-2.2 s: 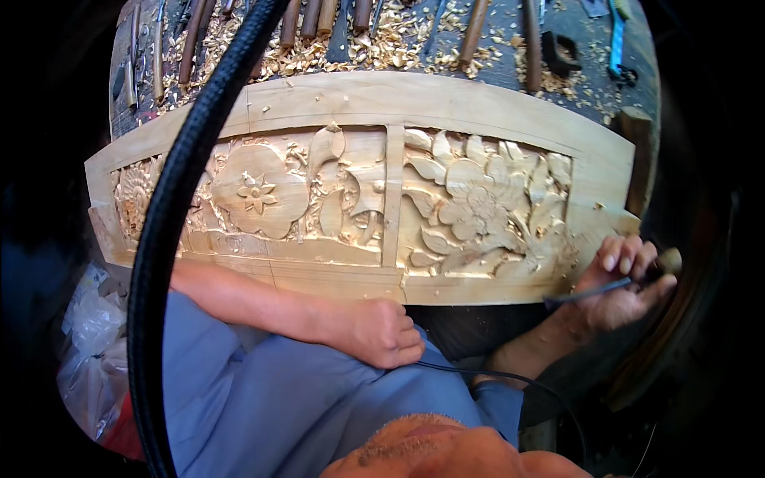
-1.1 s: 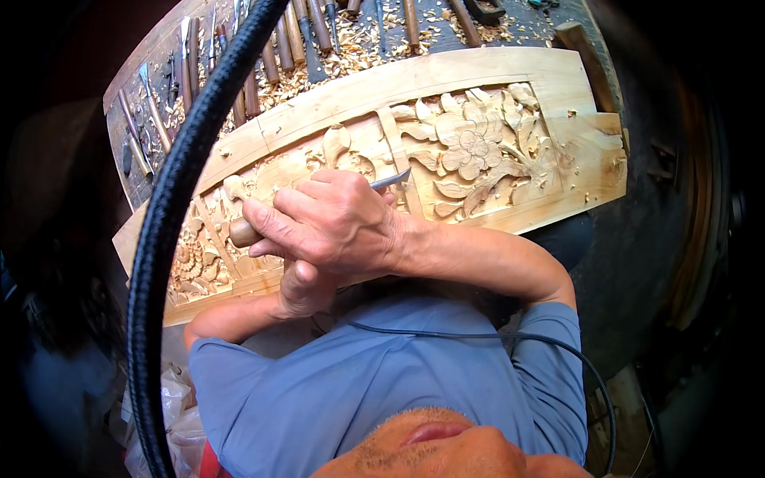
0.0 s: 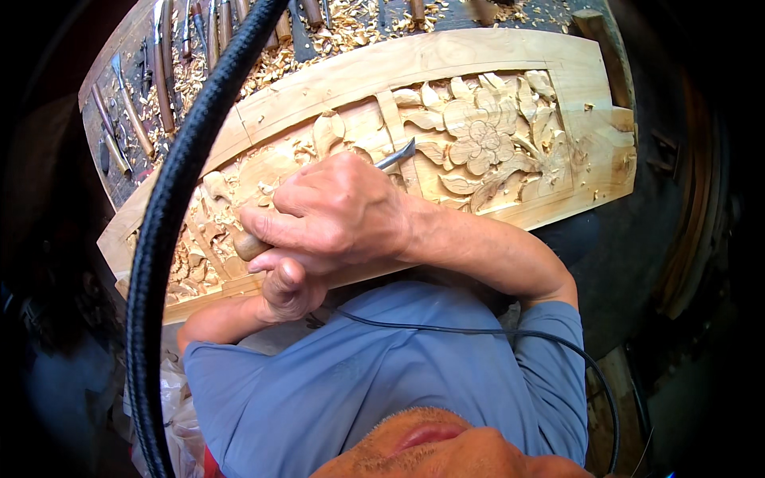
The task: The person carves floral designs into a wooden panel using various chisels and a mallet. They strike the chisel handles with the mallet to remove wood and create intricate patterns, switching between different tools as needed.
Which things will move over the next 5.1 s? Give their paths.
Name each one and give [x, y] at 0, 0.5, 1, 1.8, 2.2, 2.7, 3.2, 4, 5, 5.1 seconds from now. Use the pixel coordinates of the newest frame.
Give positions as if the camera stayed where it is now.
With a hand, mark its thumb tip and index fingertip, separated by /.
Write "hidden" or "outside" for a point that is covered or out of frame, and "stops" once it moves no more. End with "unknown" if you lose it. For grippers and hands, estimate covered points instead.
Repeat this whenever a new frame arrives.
bent gouge with round wooden handle: [335, 194] [337, 194] [338, 184] [337, 181] [335, 183] [336, 173] [333, 184] [349, 166] stops
left hand: [271, 266]/[294, 203] [282, 247]/[314, 206] [284, 246]/[315, 192] [284, 234]/[324, 193] [303, 234]/[315, 209] [301, 228]/[326, 184] [306, 237]/[314, 204] [315, 217]/[325, 159] [322, 227]/[312, 158] [312, 239]/[305, 166]
right hand: [276, 255]/[263, 216] [280, 268]/[261, 223] [268, 254]/[263, 206] [261, 238]/[254, 195] [263, 254]/[260, 206] [253, 228]/[249, 178] [257, 246]/[263, 203] [264, 202]/[267, 159] [256, 210]/[269, 154] [252, 224]/[261, 162]

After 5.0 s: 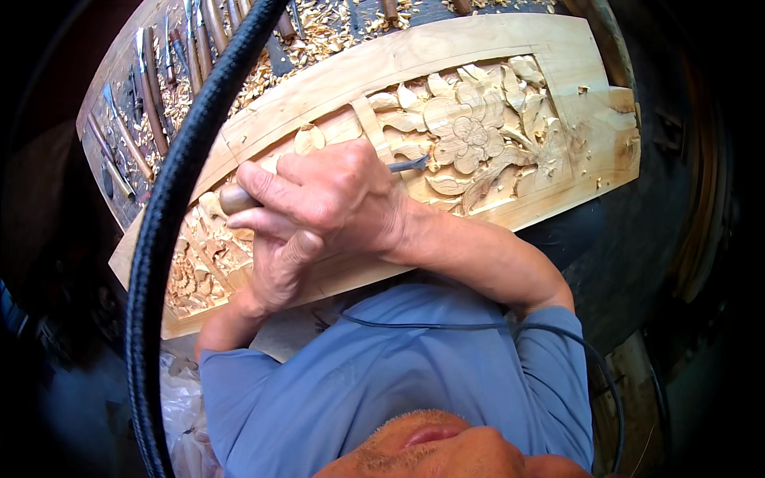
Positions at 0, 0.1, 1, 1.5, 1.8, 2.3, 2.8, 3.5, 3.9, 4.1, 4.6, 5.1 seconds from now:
left hand: [312, 239]/[303, 169] [304, 252]/[297, 178] [321, 267]/[307, 168] [323, 259]/[321, 182] [324, 261]/[320, 182] [325, 260]/[316, 172] [323, 258]/[320, 174] [320, 252]/[315, 169] [325, 253]/[321, 174] [329, 250]/[329, 180] [330, 254]/[327, 171] [330, 256]/[327, 173]
right hand: [247, 228]/[254, 173] [245, 242]/[247, 182] [236, 220]/[240, 168] [237, 214]/[247, 168] [241, 211]/[249, 160] [238, 220]/[238, 166] [241, 209]/[249, 156] [239, 209]/[249, 160] [238, 209]/[259, 165] [245, 206]/[259, 162] [250, 204]/[256, 149] [243, 219]/[245, 163]

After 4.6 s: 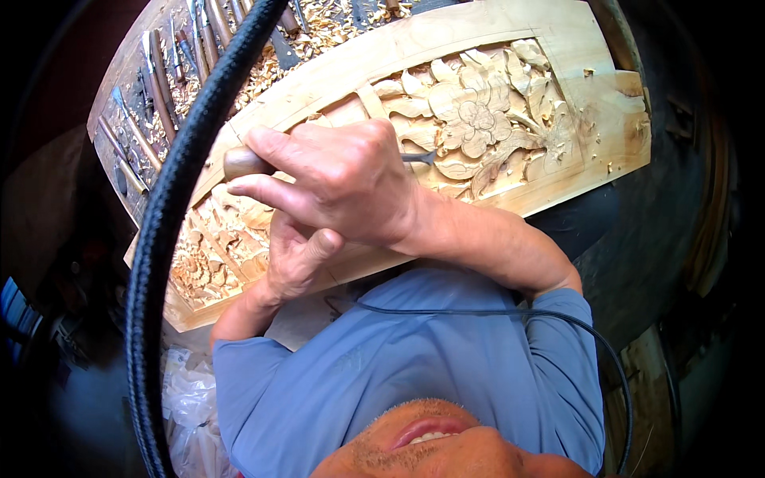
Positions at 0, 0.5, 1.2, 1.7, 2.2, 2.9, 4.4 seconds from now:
bent gouge with round wooden handle: [339, 160] [335, 153] [344, 154] [385, 252] [408, 258] [533, 243] [523, 72]
left hand: [333, 243]/[328, 163] [333, 244]/[328, 164] [346, 235]/[346, 172] [382, 248]/[381, 212] [403, 238]/[406, 217] [477, 242]/[506, 223] [288, 57]/[280, 53]
right hand: [252, 197]/[256, 142] [245, 211]/[245, 156] [249, 192]/[258, 138] [306, 300]/[304, 251] [327, 305]/[333, 262] [575, 268]/[570, 238] [600, 58]/[611, 46]

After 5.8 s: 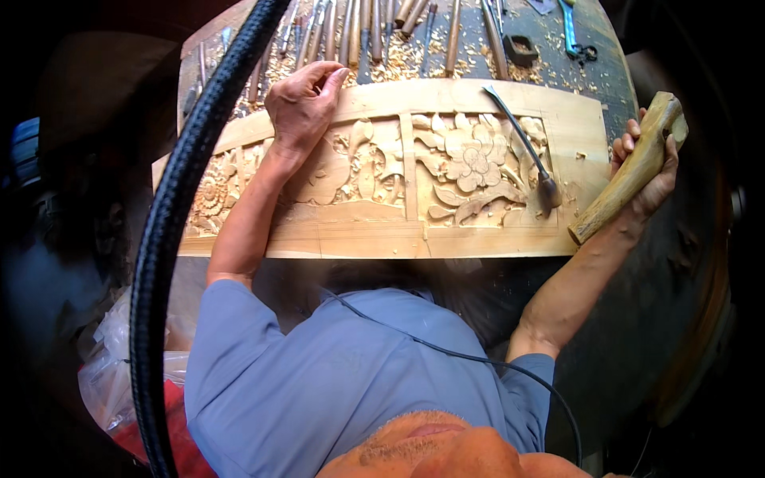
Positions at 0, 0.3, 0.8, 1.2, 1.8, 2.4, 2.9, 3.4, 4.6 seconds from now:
wooden branch mallet: [633, 167] [632, 165] [629, 159] [625, 156] [622, 156] [622, 152] [618, 151] [617, 149] [608, 150]
left hand: [343, 70]/[339, 66] [317, 29]/[316, 28] [388, 38]/[382, 39] [424, 32]/[411, 39] [417, 29]/[411, 36] [416, 17]/[410, 22] [429, 24]/[403, 31] [403, 20]/[394, 24] [368, 13]/[386, 18]
right hand: [666, 137]/[637, 111] [663, 133]/[634, 109] [658, 125]/[629, 106] [653, 117]/[623, 99] [648, 113]/[620, 97] [647, 113]/[617, 96] [642, 110]/[614, 94] [642, 108]/[613, 92] [636, 107]/[606, 93]

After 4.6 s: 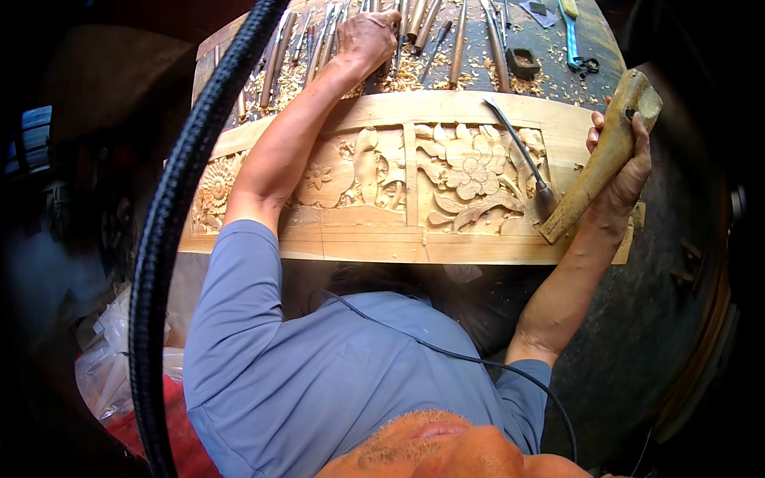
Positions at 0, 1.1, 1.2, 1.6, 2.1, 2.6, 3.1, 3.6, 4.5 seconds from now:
wooden branch mallet: [606, 158] [605, 154] [607, 154] [603, 154] [598, 152] [597, 154] [594, 152] [590, 162] [586, 167]
long straight wooden-handled chisel: hidden hidden hidden hidden [260, 131] [337, 202] [358, 221] [331, 241] [359, 258]
left hand: [379, 24]/[396, 29] [372, 25]/[378, 24] [347, 29]/[351, 35] [337, 29]/[346, 14] [260, 119]/[298, 63] [383, 204]/[383, 174] [412, 204]/[410, 189] [404, 192]/[403, 184] [403, 196]/[402, 187]

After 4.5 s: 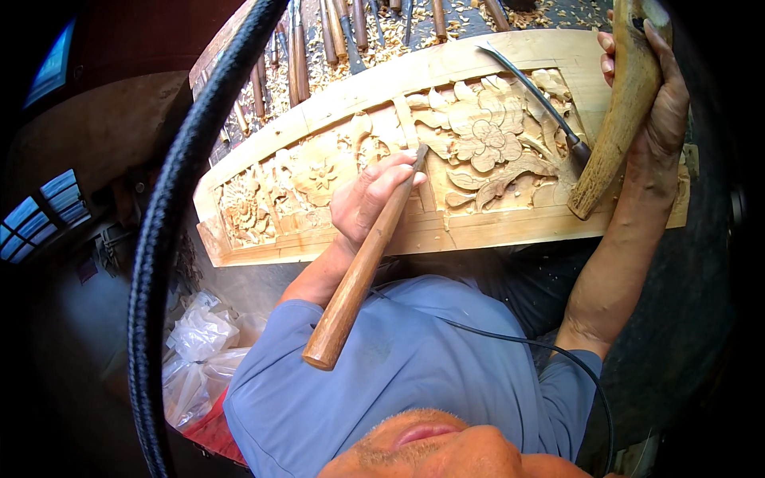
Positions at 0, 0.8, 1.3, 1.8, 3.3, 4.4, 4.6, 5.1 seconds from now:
wooden branch mallet: [625, 105] [624, 109] [619, 172] hidden hidden [638, 94] [599, 78] [325, 74]
long straight wooden-handled chisel: [371, 251] [360, 248] [380, 97] [386, 68] [270, 159] [334, 225] [331, 170] [343, 111]
left hand: [417, 177]/[407, 165] [416, 173]/[404, 162] [425, 144]/[416, 138] [422, 135]/[409, 126] [365, 144]/[351, 138] [407, 170]/[400, 158] [407, 149]/[408, 143] [409, 146]/[407, 144]

